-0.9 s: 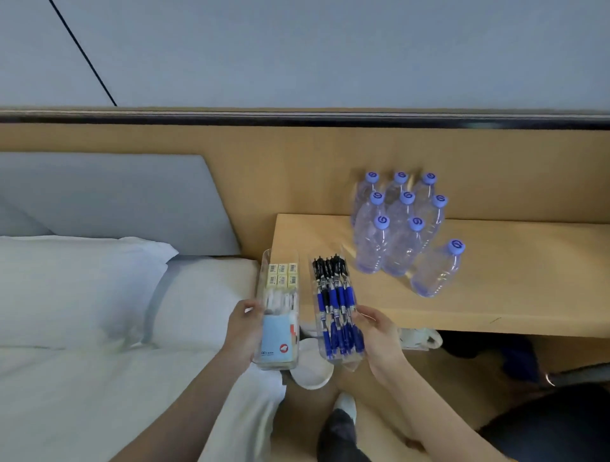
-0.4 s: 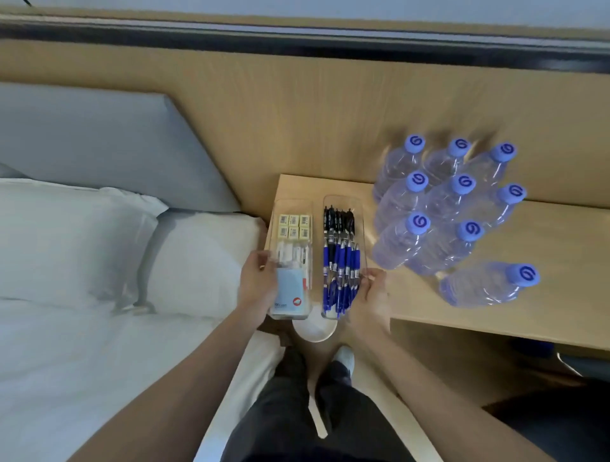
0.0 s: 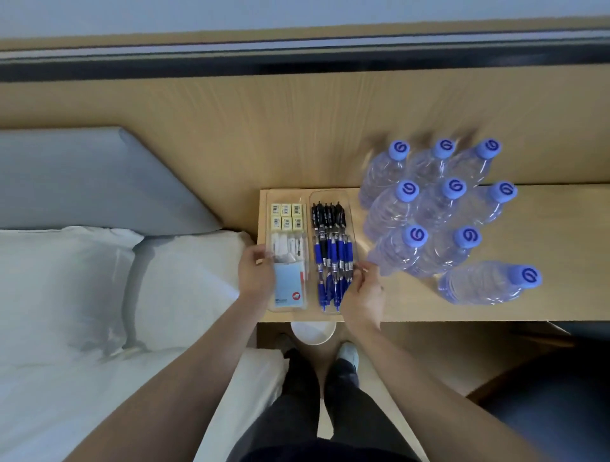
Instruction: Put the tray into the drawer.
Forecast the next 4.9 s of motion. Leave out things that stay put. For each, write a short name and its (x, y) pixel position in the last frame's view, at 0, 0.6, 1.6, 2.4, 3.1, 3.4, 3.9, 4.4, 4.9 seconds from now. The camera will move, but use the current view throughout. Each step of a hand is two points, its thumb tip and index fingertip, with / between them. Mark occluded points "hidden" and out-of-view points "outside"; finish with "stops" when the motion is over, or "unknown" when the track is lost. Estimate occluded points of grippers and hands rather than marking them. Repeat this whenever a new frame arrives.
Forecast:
clear tray of blue and black pens: (333, 252) (333, 250) (333, 250) (333, 250) (334, 250) (344, 273) (369, 350) (349, 369) (340, 377)
wooden desk drawer: hidden hidden hidden (406, 346) (407, 370) stops
left hand: (267, 251)/(269, 250) (262, 288)/(266, 268) (269, 339)/(268, 283) (293, 350)/(258, 333) (290, 385)/(278, 370) (288, 399)/(275, 383) (276, 406)/(274, 404) (261, 412)/(266, 407) (279, 354)/(284, 338)
right hand: (363, 273)/(357, 267) (387, 321)/(387, 311) (372, 323)/(355, 314) (367, 382)/(365, 396) (365, 296)/(364, 291) (381, 325)/(369, 321) (439, 385)/(418, 370) (403, 353)/(387, 353) (385, 370)/(376, 366)

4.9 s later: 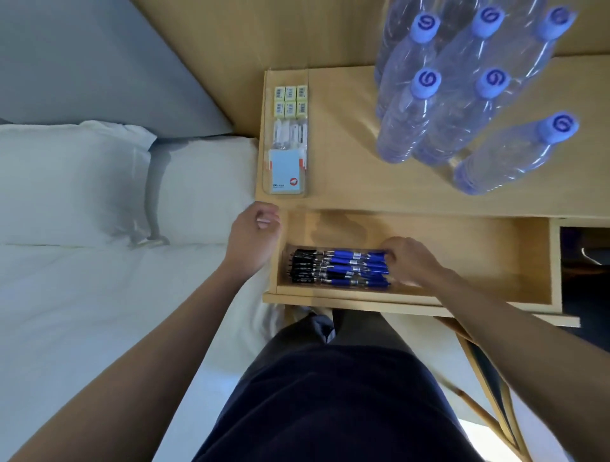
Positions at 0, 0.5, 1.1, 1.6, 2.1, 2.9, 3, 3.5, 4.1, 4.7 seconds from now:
clear tray with erasers and blue notepad: (288, 135) (289, 127) (288, 164) (319, 244) (409, 260) (461, 264) (460, 265) (460, 270) (464, 274) (464, 274)
left hand: (273, 224)/(280, 213) (325, 166)/(265, 143) (295, 213)/(241, 172) (294, 286)/(276, 221) (376, 294)/(387, 224) (391, 290)/(378, 269) (386, 295)/(376, 273) (379, 309)/(373, 286) (377, 311)/(375, 287) (354, 324)/(360, 310)
right hand: (386, 260)/(378, 258) (407, 259)/(414, 239) (404, 282)/(406, 256) (352, 288)/(349, 234) (422, 282)/(423, 224) (477, 286)/(477, 242) (478, 291)/(474, 245) (465, 280)/(462, 246) (440, 315)/(423, 283) (400, 321)/(407, 328)

